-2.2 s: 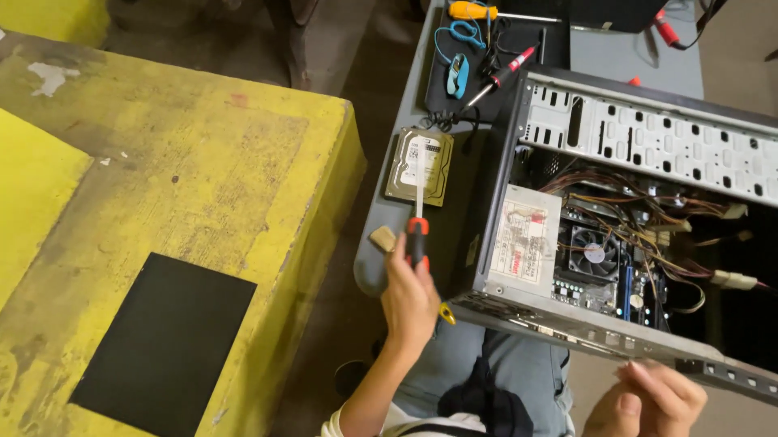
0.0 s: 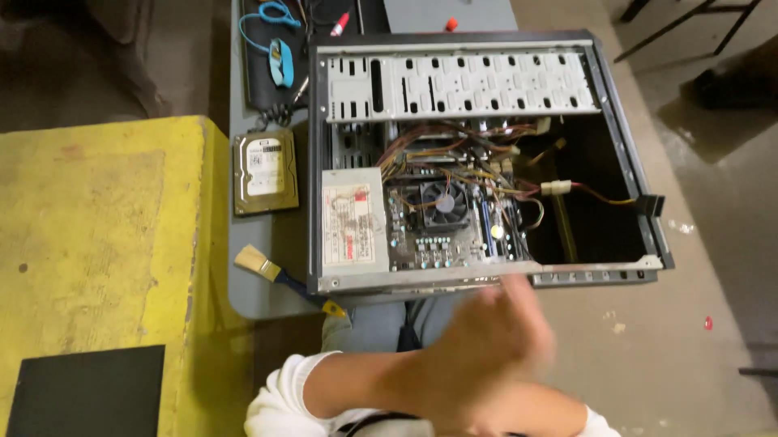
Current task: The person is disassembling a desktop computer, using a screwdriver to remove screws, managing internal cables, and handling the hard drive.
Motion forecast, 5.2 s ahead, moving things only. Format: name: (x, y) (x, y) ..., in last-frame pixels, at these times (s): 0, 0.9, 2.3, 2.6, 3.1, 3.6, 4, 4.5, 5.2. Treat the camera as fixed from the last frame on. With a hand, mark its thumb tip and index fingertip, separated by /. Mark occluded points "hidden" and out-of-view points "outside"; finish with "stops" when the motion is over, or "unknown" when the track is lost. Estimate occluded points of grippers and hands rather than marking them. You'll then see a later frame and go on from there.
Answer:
bundle of multicolored power cables: (462, 146) (462, 146) (481, 157) (492, 158) (495, 161) (487, 176) (477, 169) (475, 161) (479, 169)
left hand: (537, 391)/(566, 351) (346, 221)/(349, 233) (452, 138)/(467, 127) (463, 135)/(474, 140) (467, 140)/(465, 139) (458, 145)/(460, 143) (449, 140)/(449, 140) (459, 128)/(455, 140) (467, 152)/(460, 160)
right hand: (555, 351)/(521, 338) (658, 211)/(663, 232) (526, 163)/(520, 126) (530, 172)/(530, 155) (538, 170)/(549, 167) (529, 218)/(531, 186) (512, 216)/(533, 210) (498, 205)/(500, 199) (504, 182)/(500, 184)

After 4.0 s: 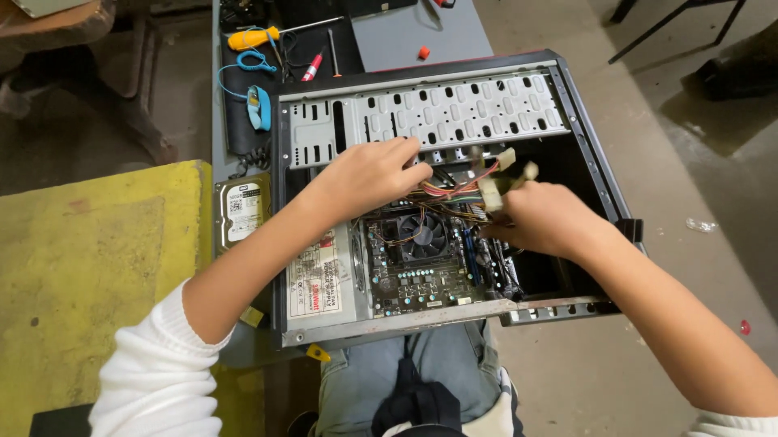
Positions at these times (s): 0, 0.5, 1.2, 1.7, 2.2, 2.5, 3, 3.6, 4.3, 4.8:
bundle of multicolored power cables: (450, 191) (449, 182) (454, 189) (431, 183) (391, 206) stops
yellow and black power cable: hidden hidden hidden (440, 234) (401, 235) (399, 242) (410, 258) (419, 269) (421, 272) (423, 274)
left hand: (412, 169)/(411, 171) (417, 160)/(415, 171) (437, 175)/(431, 184) (397, 208)/(409, 204) (323, 304)/(324, 282) (309, 292)/(307, 274) (317, 281)/(313, 258) (325, 290)/(315, 272) (331, 295)/(318, 272) (332, 304)/(323, 282)
right hand: (491, 237)/(513, 228) (477, 225)/(480, 217) (474, 208)/(470, 210) (460, 276)/(460, 270) (401, 285)/(395, 280) (393, 300)/(386, 295) (394, 327)/(381, 320) (396, 336)/(390, 329) (398, 338)/(390, 330) (403, 341)/(391, 334)

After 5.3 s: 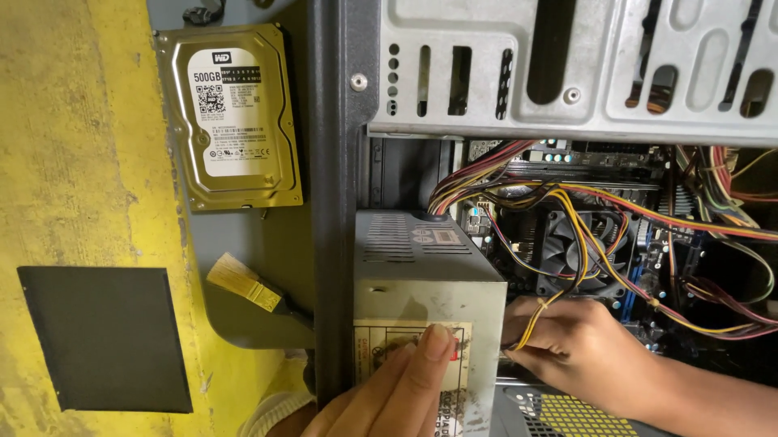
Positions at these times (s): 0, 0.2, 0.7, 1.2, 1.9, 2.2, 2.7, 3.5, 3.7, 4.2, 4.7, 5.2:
bundle of multicolored power cables: (644, 204) (644, 204) (644, 204) (644, 204) (644, 204) (644, 204) (644, 204) (644, 204) (644, 204) (644, 204) (644, 204) outside
yellow and black power cable: (581, 255) (581, 255) (583, 255) (581, 254) (578, 253) (578, 251) (578, 254) (577, 254) (573, 253) (562, 246) (556, 230) (586, 238)
left hand: (442, 350)/(437, 339) (442, 350)/(438, 343) (442, 362)/(439, 344) (442, 366)/(433, 355) (443, 373)/(434, 351) (440, 373)/(435, 350) (423, 374)/(428, 352) (420, 377)/(420, 351) (421, 363)/(420, 350) (418, 409)/(430, 367) outside/(442, 420) outside
right hand: (515, 357)/(502, 347) (513, 358)/(498, 338) (511, 359)/(496, 340) (517, 356)/(500, 345) (516, 359)/(496, 342) (512, 355)/(498, 339) (507, 360)/(495, 337) (503, 358)/(488, 339) (498, 351)/(488, 330) (487, 346)/(484, 327) (529, 345)/(513, 325) outside

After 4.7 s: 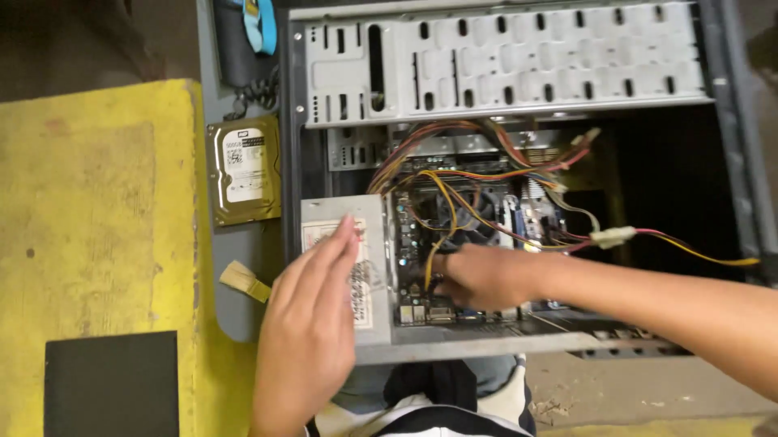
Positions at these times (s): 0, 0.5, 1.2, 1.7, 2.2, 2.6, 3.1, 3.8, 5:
bundle of multicolored power cables: (498, 148) (521, 147) (508, 122) (516, 119) (516, 114) (512, 133) (513, 127) stops
yellow and black power cable: (452, 218) (474, 245) stops
left hand: (349, 291)/(356, 241) (383, 308)/(392, 261) (469, 151)/(457, 136) (457, 142)/(451, 144) (471, 100)/(488, 87) (473, 106)/(477, 104) (481, 110)/(475, 94) (459, 99)/(459, 97) (473, 173)/(473, 151)
right hand: (450, 292)/(442, 288) (575, 219)/(591, 226) (571, 195)/(554, 178) (568, 215)/(544, 172) (559, 201)/(543, 162) (597, 182)/(614, 177) (567, 194)/(555, 139) (548, 190)/(575, 194) (528, 151)/(530, 134)

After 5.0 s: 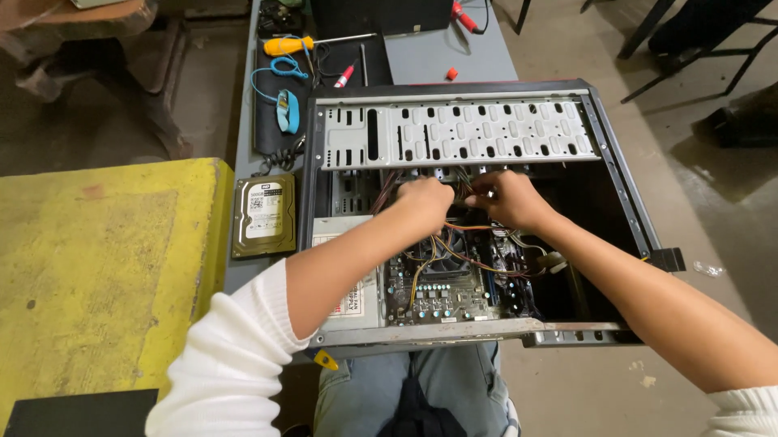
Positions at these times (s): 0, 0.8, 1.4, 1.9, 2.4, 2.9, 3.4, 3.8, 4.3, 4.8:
bundle of multicolored power cables: (462, 194) (461, 195) (458, 200) (456, 205) (454, 205) (454, 208) (453, 211) (459, 199) stops
left hand: (434, 224)/(434, 209) (433, 215)/(435, 201) (433, 239)/(435, 232) (414, 268)/(457, 238) (417, 276)/(459, 241) (416, 276)/(458, 242) (417, 274)/(460, 241) (429, 220)/(431, 214) (444, 203)/(445, 188) (443, 199)/(448, 188)
right hand: (470, 203)/(471, 193) (463, 215)/(464, 203) (473, 210)/(472, 199) (472, 214)/(469, 205) (469, 219)/(466, 208) (469, 219)/(466, 208) (467, 221)/(465, 210) (464, 216)/(469, 208) (459, 214)/(467, 205) (457, 217)/(467, 210)

